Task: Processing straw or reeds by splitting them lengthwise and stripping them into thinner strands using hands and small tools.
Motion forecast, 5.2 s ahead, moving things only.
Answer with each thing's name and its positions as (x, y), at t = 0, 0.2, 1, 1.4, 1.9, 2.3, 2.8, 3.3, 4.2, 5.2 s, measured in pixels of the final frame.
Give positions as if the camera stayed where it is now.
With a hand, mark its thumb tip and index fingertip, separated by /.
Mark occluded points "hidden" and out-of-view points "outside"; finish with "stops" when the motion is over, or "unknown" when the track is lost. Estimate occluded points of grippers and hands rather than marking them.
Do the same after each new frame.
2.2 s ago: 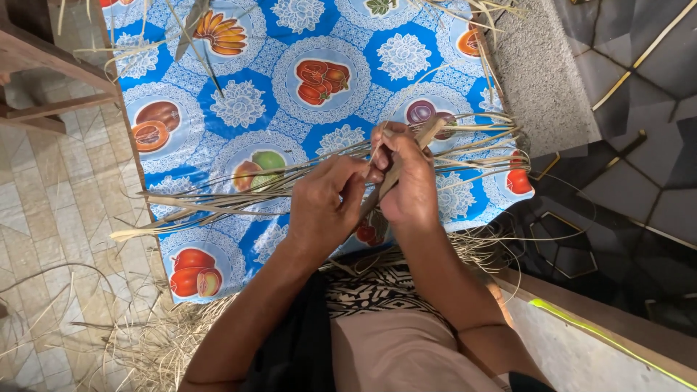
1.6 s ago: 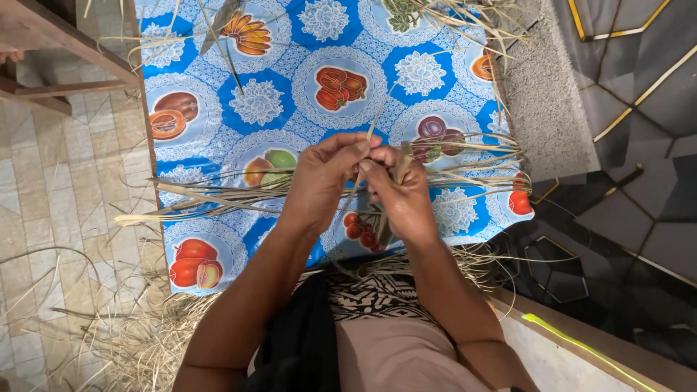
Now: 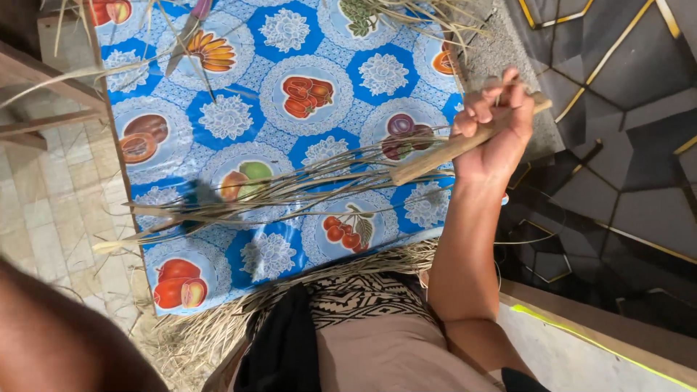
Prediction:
flat wooden stick tool: (470, 140) (438, 143) (318, 166) (358, 166) (402, 152) (463, 120) (603, 77) (366, 104) (332, 140) (346, 137)
long thin straw strand: hidden (68, 80) (294, 149) (281, 130) (181, 101) (284, 113) (206, 98) (231, 108) (288, 127) (310, 146)
right hand: (512, 86)/(508, 80) (479, 84)/(428, 105) (308, 136)/(308, 165) (364, 109)/(352, 146) (424, 96)/(403, 128) (495, 65)/(472, 92) (578, 66)/(603, 89) (363, 133)/(348, 69) (295, 128)/(291, 122) (316, 124)/(315, 125)

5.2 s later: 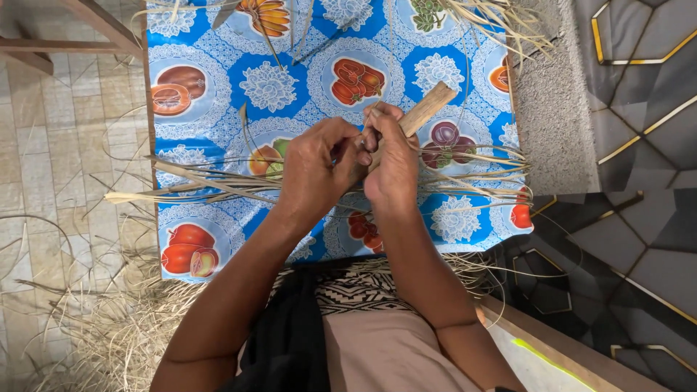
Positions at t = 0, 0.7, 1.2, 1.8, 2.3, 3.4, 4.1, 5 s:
flat wooden stick tool: (401, 133) (415, 120) (383, 133) (376, 150) (384, 148) (416, 124) stops
long thin straw strand: (364, 135) (372, 116) (350, 105) (357, 95) (358, 88) (369, 121) stops
left hand: (352, 139)/(359, 146) (366, 128)/(375, 121) (347, 116)/(354, 111) (353, 102)/(357, 99) (356, 83)/(363, 84) (358, 131)/(365, 122) (367, 124)/(371, 123) (372, 123)/(371, 116)
right hand: (374, 113)/(370, 113) (380, 102)/(377, 105) (354, 121)/(343, 136) (352, 138)/(342, 147) (359, 137)/(353, 137) (390, 106)/(379, 105) (383, 111)/(379, 115) (378, 121)/(374, 125)

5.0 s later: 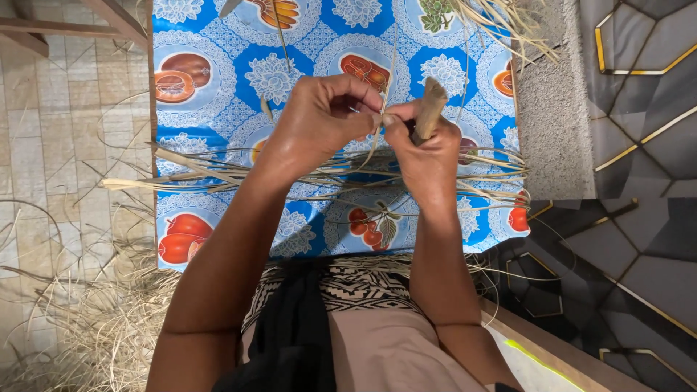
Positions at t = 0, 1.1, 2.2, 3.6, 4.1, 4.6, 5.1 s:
flat wooden stick tool: (424, 122) (423, 120) (437, 130) (429, 133) (424, 137) (431, 133) (437, 137)
long thin straw strand: (382, 112) (381, 109) (388, 116) (383, 108) (396, 115) (404, 127) (403, 113)
left hand: (384, 117)/(383, 110) (370, 102)/(379, 100) (370, 124)/(383, 117) (369, 120)/(381, 116) (378, 119)/(390, 123) (387, 137)/(401, 141) (383, 123)/(399, 118)
right hand: (388, 117)/(385, 120) (386, 116)/(384, 119) (411, 99)/(408, 105) (392, 107)/(395, 115) (400, 110)/(406, 118) (414, 115)/(414, 131) (428, 100)/(423, 114)

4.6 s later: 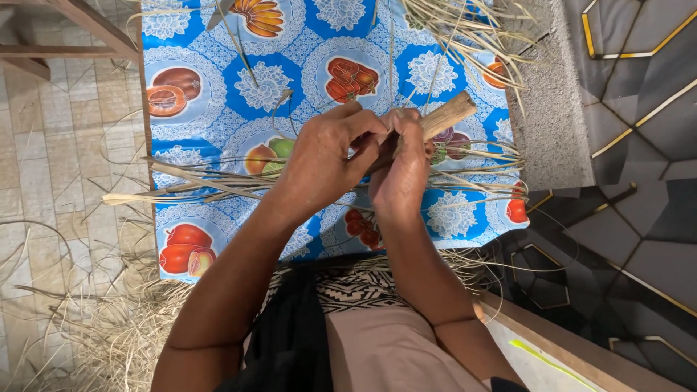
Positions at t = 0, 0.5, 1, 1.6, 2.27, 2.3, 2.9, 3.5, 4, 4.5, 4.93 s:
flat wooden stick tool: (416, 131) (421, 134) (419, 135) (414, 134) (419, 127) (418, 125) (362, 93) (390, 103) (394, 137) (390, 119) (382, 108)
long thin straw strand: (388, 126) (384, 113) (383, 106) (389, 112) (380, 104) (378, 103) (317, 90) (342, 112) (357, 124) (349, 105) (333, 92)
left hand: (372, 137)/(385, 141) (365, 124)/(380, 118) (376, 114)/(386, 107) (383, 122)/(392, 121) (369, 113)/(376, 108) (367, 113)/(374, 108) (314, 100)/(321, 101) (343, 107)/(338, 94) (358, 139)/(367, 123) (353, 118)/(353, 103) (341, 93)/(343, 82)
right hand: (397, 114)/(399, 129) (409, 98)/(406, 112) (390, 108)/(392, 114) (392, 114)/(393, 116) (384, 103)/(384, 109) (382, 102)/(384, 107) (319, 85)/(315, 88) (345, 108)/(343, 111) (376, 131)/(369, 140) (363, 115)/(355, 119) (342, 110)/(336, 108)

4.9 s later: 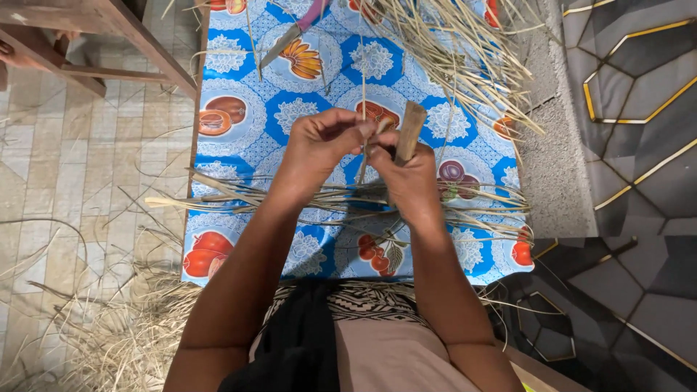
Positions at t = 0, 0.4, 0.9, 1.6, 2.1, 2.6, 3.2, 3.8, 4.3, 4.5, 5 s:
flat wooden stick tool: (405, 146) (411, 140) (405, 143) (403, 144) (418, 133) (410, 143) (383, 127) (380, 137) (412, 132) (413, 143) (416, 147)
long thin straw strand: (365, 128) (362, 129) (368, 128) (375, 134) (383, 126) (378, 124) (369, 107) (370, 120) (367, 107) (378, 118) (385, 123)
left hand: (372, 130)/(374, 121) (360, 137)/(365, 131) (359, 136)/(366, 133) (367, 138)/(378, 139) (371, 133)/(382, 132) (367, 128)/(376, 133) (367, 114)/(371, 111) (369, 120)/(374, 116) (357, 113)/(363, 111) (373, 122)/(379, 117) (376, 128)/(384, 122)
right hand: (370, 144)/(365, 142) (379, 127)/(372, 124) (369, 133)/(369, 127) (382, 123)/(381, 133) (396, 108)/(388, 121) (385, 124)/(381, 129) (376, 120)/(366, 119) (378, 114)/(370, 146) (395, 119)/(387, 133) (381, 127)/(382, 115) (389, 124)/(389, 121)

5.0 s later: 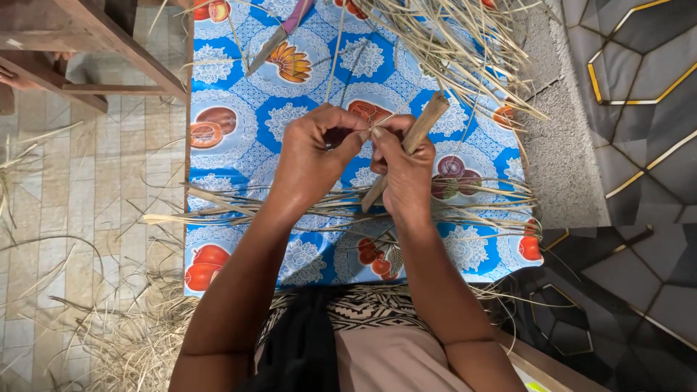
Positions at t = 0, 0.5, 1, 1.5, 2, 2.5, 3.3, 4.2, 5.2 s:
flat wooden stick tool: (405, 150) (405, 155) (412, 153) (416, 150) (410, 158) (406, 153) (398, 157) (432, 144) (377, 143)
long thin straw strand: (370, 128) (382, 134) (387, 141) (390, 128) (384, 130) (380, 128) (381, 129) (347, 151) (349, 121)
left hand: (360, 135)/(368, 128) (371, 141)/(381, 141) (375, 152)/(385, 152) (380, 132)/(391, 130) (381, 132)/(391, 126) (377, 132)/(386, 131) (383, 144)/(385, 136) (343, 145)/(352, 145) (354, 114)/(356, 106)
right hand: (375, 128)/(375, 125) (389, 128)/(389, 136) (402, 121)/(398, 132) (399, 119)/(393, 136) (392, 128)/(388, 127) (386, 130)/(384, 127) (387, 127)/(383, 127) (435, 98)/(435, 107) (348, 142)/(343, 140)

